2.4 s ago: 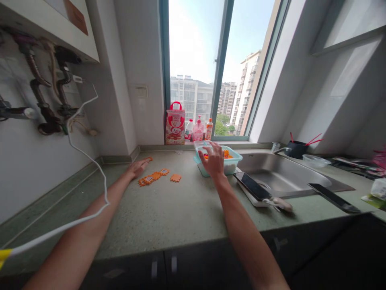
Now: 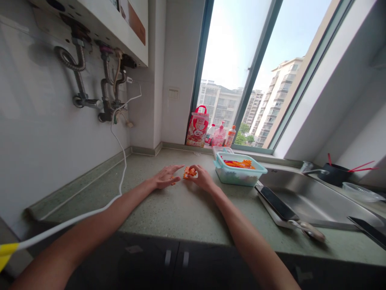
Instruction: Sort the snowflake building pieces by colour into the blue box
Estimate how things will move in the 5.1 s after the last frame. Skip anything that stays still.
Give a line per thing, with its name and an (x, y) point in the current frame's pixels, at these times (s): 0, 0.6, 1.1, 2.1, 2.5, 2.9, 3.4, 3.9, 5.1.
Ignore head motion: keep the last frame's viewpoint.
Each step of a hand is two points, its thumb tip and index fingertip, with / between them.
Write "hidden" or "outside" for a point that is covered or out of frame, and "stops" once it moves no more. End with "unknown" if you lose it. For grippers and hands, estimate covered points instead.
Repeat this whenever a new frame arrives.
light blue plastic box: (239, 171) (239, 171) (239, 171) (239, 171) (239, 171) (239, 171) (239, 171) (227, 172) (188, 171)
bunch of orange snowflake pieces: (191, 173) (200, 164) hidden hidden hidden hidden hidden hidden hidden
orange snowflake piece: hidden (170, 181) (170, 181) (180, 181) (185, 171) (249, 149) hidden hidden hidden
pile of multicoloured snowflake pieces: (239, 164) (239, 164) (239, 164) (239, 164) (239, 164) (239, 164) (239, 164) (228, 163) (190, 163)
left hand: (181, 179)/(185, 166) (176, 171)/(178, 162) (173, 167)/(169, 171) (174, 166)/(168, 180) (171, 162)/(168, 178) (171, 162)/(168, 178) (169, 162)/(168, 178) (169, 161)/(169, 176) (163, 158)/(167, 156)
right hand: (190, 176)/(190, 172) (203, 169)/(199, 162) (238, 154)/(237, 153) (181, 181)/(181, 178) (191, 176)/(187, 171) (244, 154)/(248, 151) (239, 158)/(237, 161) (212, 164)/(213, 170) (218, 169)/(221, 163)

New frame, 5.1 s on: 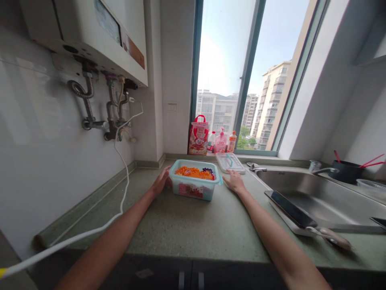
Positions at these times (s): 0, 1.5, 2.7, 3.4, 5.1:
light blue plastic box: (194, 182) (194, 182) (193, 184) (195, 181) (216, 172)
clear lid with blue handle: (230, 163) (217, 152) (192, 167) (195, 166) (217, 161)
left hand: (168, 171)/(171, 168) (168, 170)/(173, 168) (168, 165)/(169, 158) (183, 179)/(180, 170) (170, 169)/(171, 168)
right hand: (224, 176)/(226, 171) (226, 168)/(228, 158) (206, 175)/(203, 176) (215, 164)/(212, 163) (225, 169)/(229, 167)

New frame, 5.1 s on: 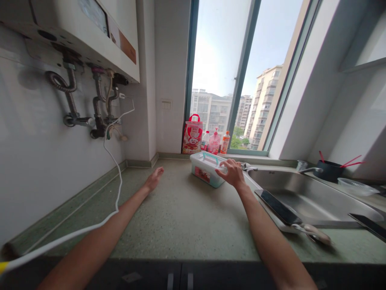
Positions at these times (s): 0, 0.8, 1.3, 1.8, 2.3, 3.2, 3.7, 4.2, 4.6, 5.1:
light blue plastic box: (208, 172) (227, 168) (229, 170) (229, 170) (229, 170) (214, 167) (186, 178) (183, 181) (181, 185) (181, 185)
clear lid with blue handle: (210, 160) (230, 159) (230, 160) (230, 160) (230, 160) (216, 157) (186, 164) (183, 167) (181, 171) (181, 171)
right hand: (217, 168)/(221, 167) (226, 170)/(224, 160) (195, 185)/(193, 181) (196, 185)/(193, 180) (215, 165)/(216, 153) (218, 168)/(217, 162) (197, 177)/(192, 170) (204, 167)/(200, 167) (202, 171)/(199, 170) (205, 169)/(204, 170)

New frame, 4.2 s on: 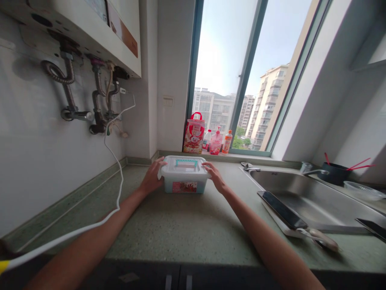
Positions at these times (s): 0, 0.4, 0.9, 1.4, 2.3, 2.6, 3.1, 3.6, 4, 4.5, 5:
light blue plastic box: (184, 180) (182, 185) (182, 184) (182, 185) (183, 189) (182, 188) (183, 185) stops
clear lid with blue handle: (184, 166) (182, 170) (181, 169) (181, 170) (183, 173) (183, 172) (232, 159) (227, 161) stops
left hand: (162, 175)/(167, 165) (159, 173)/(164, 167) (159, 175)/(163, 166) (157, 174)/(154, 167) (164, 174)/(161, 166) (164, 174)/(161, 166) (164, 175)/(160, 167) (163, 176)/(161, 168) (163, 174)/(161, 168) (162, 174)/(161, 167) (156, 172)/(160, 164)
right hand: (206, 167)/(202, 166) (204, 170)/(200, 169) (207, 168)/(206, 169) (208, 169)/(209, 178) (199, 172)/(193, 168) (199, 170)/(195, 165) (229, 167)/(237, 161) (223, 167)/(230, 162) (222, 166)/(227, 161) (221, 175)/(226, 168) (213, 167)/(205, 165)

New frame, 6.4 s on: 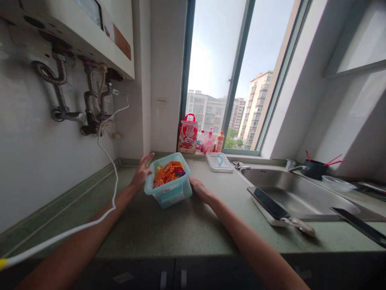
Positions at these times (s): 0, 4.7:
light blue plastic box: (169, 182) (232, 173)
pile of multicoloured snowflake pieces: (168, 173) (153, 183)
left hand: (153, 171)/(156, 158) (201, 189)/(199, 182)
right hand: (186, 176)/(182, 180) (217, 159)/(216, 154)

